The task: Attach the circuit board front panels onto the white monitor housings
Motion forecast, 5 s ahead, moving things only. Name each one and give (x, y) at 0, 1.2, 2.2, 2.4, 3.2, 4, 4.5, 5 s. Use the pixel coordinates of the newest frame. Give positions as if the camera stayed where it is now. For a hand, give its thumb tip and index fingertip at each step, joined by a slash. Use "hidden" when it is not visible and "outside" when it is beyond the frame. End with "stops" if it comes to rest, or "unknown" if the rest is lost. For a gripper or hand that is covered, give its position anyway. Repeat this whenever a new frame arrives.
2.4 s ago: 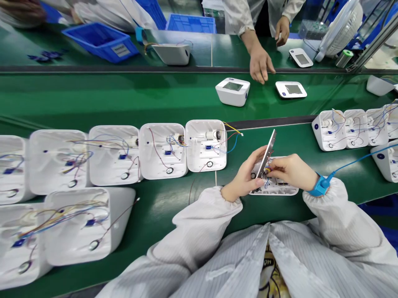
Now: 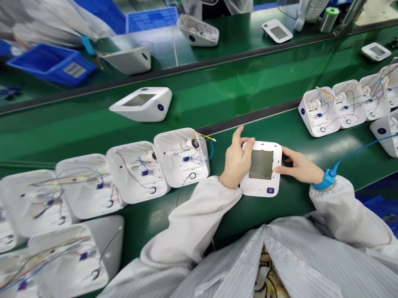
white front panel with screen and circuit board: (261, 168) (258, 181) (193, 225) (198, 210) (155, 190) (193, 213) (210, 183) (199, 158)
white monitor housing: (260, 175) (262, 175) (263, 185) (265, 181) (251, 182) (254, 186) (238, 177) (222, 162)
left hand: (253, 139)/(245, 127) (268, 137)/(262, 127) (283, 189)/(274, 151) (285, 188)/(274, 152) (283, 187)/(272, 150) (282, 188)/(272, 155) (252, 154)/(248, 145) (247, 154)/(241, 151)
right hand: (275, 168)/(270, 146) (277, 137)/(278, 142) (266, 179)/(259, 156) (272, 189)/(257, 162) (256, 166)/(247, 138) (293, 153)/(289, 141) (294, 134)/(278, 131) (272, 146)/(271, 130)

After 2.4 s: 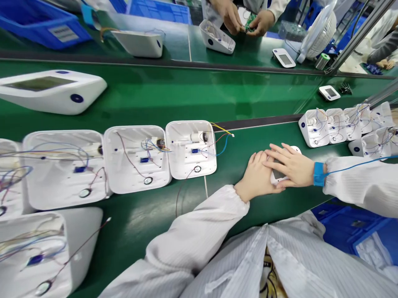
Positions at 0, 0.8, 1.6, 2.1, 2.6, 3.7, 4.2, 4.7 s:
white front panel with screen and circuit board: (283, 166) (265, 147) (284, 165) (272, 156) (266, 137) (262, 132) (201, 66) (201, 66)
white monitor housing: (283, 172) (267, 151) (284, 168) (272, 161) (265, 144) (262, 138) (202, 78) (202, 78)
white front panel with screen and circuit board: (330, 93) (330, 93) (330, 93) (330, 93) (330, 93) (330, 93) (330, 93) (275, 87)
left hand: (285, 188)/(277, 154) (283, 187)/(276, 153) (283, 187)/(279, 156) (262, 153)/(255, 146) (256, 153)/(247, 150) (254, 148)/(249, 139) (265, 158)/(261, 146) (268, 163)/(271, 158)
right hand: (275, 187)/(263, 162) (264, 164)/(256, 139) (295, 156)/(290, 147) (298, 141)/(281, 138) (279, 148)/(276, 136) (269, 145)/(269, 133) (242, 109)/(241, 110) (268, 109)/(271, 98)

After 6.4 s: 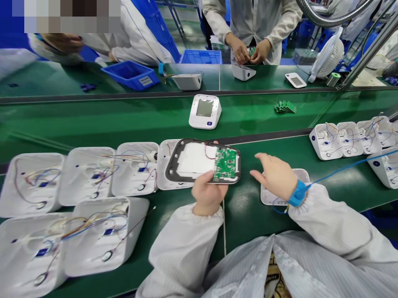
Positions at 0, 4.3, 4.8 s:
white front panel with screen and circuit board: (203, 162) (256, 173) (254, 175)
left hand: (211, 165)/(223, 149) (248, 190)/(265, 170) (255, 190)/(265, 176)
right hand: (251, 175)/(254, 165) (260, 188)/(258, 192) (260, 184)/(259, 176)

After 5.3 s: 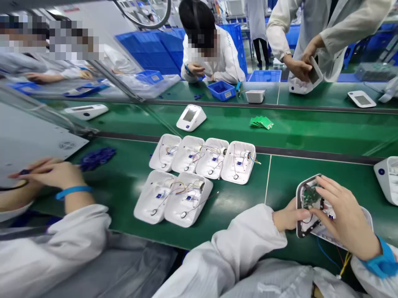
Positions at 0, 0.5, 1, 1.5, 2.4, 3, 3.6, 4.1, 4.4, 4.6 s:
white front panel with screen and circuit board: (314, 205) (296, 193) (296, 188) (296, 190) (296, 194) (303, 202) (305, 202) (313, 206) (309, 206) (320, 209)
left hand: (307, 213)/(324, 200) (290, 187)/(313, 183) (295, 184)/(301, 172) unknown
right hand: (317, 207)/(315, 193) (332, 280)/(334, 278) (343, 222)/(347, 234) (323, 192)/(320, 188) (321, 198)/(323, 199) (316, 207)/(319, 213) (318, 202)/(318, 210) (318, 208)/(319, 184) (318, 208)/(328, 182) (326, 210)/(331, 201)

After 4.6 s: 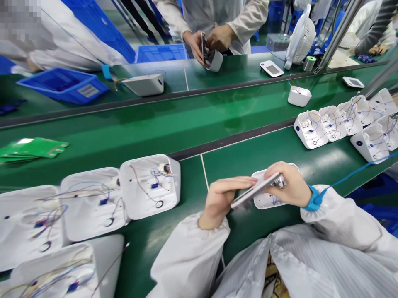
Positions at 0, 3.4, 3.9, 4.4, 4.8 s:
white front panel with screen and circuit board: (256, 190) hidden (249, 177) stops
right hand: (262, 187)/(263, 177) (255, 176)/(256, 183) (254, 175)/(256, 182) (252, 182)/(254, 180) (255, 190)/(256, 192)

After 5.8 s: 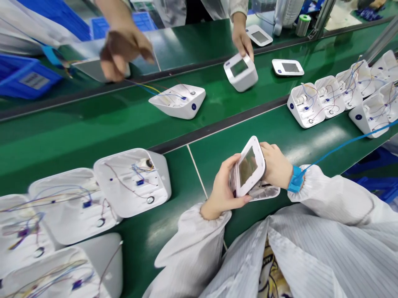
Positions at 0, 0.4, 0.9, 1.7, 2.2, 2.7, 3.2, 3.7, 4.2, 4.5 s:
white front panel with screen and circuit board: (249, 166) (258, 179) (267, 177) (255, 162) (256, 160) (260, 159) (265, 156) (261, 156) (264, 160) (261, 160)
white monitor housing: (261, 185) (261, 185) (267, 184) (255, 169) (256, 166) (261, 166) (266, 163) (263, 162) (266, 166) (262, 165)
left hand: (250, 199)/(239, 157) (255, 203)/(258, 169) (269, 206)/(263, 161) (254, 155)/(225, 134) (242, 135)/(234, 131) (247, 133)/(239, 130) (272, 183)/(259, 142) (272, 182)/(262, 145) (270, 183)/(259, 145) (269, 182)/(258, 142)
right hand: (252, 164)/(254, 168) (260, 164)/(256, 165) (272, 150)/(279, 166) (268, 158)/(255, 141) (263, 153)/(253, 138) (262, 130)/(264, 140) (269, 155)/(274, 146) (249, 186)/(231, 160) (241, 172)/(227, 146) (239, 170)/(226, 139)

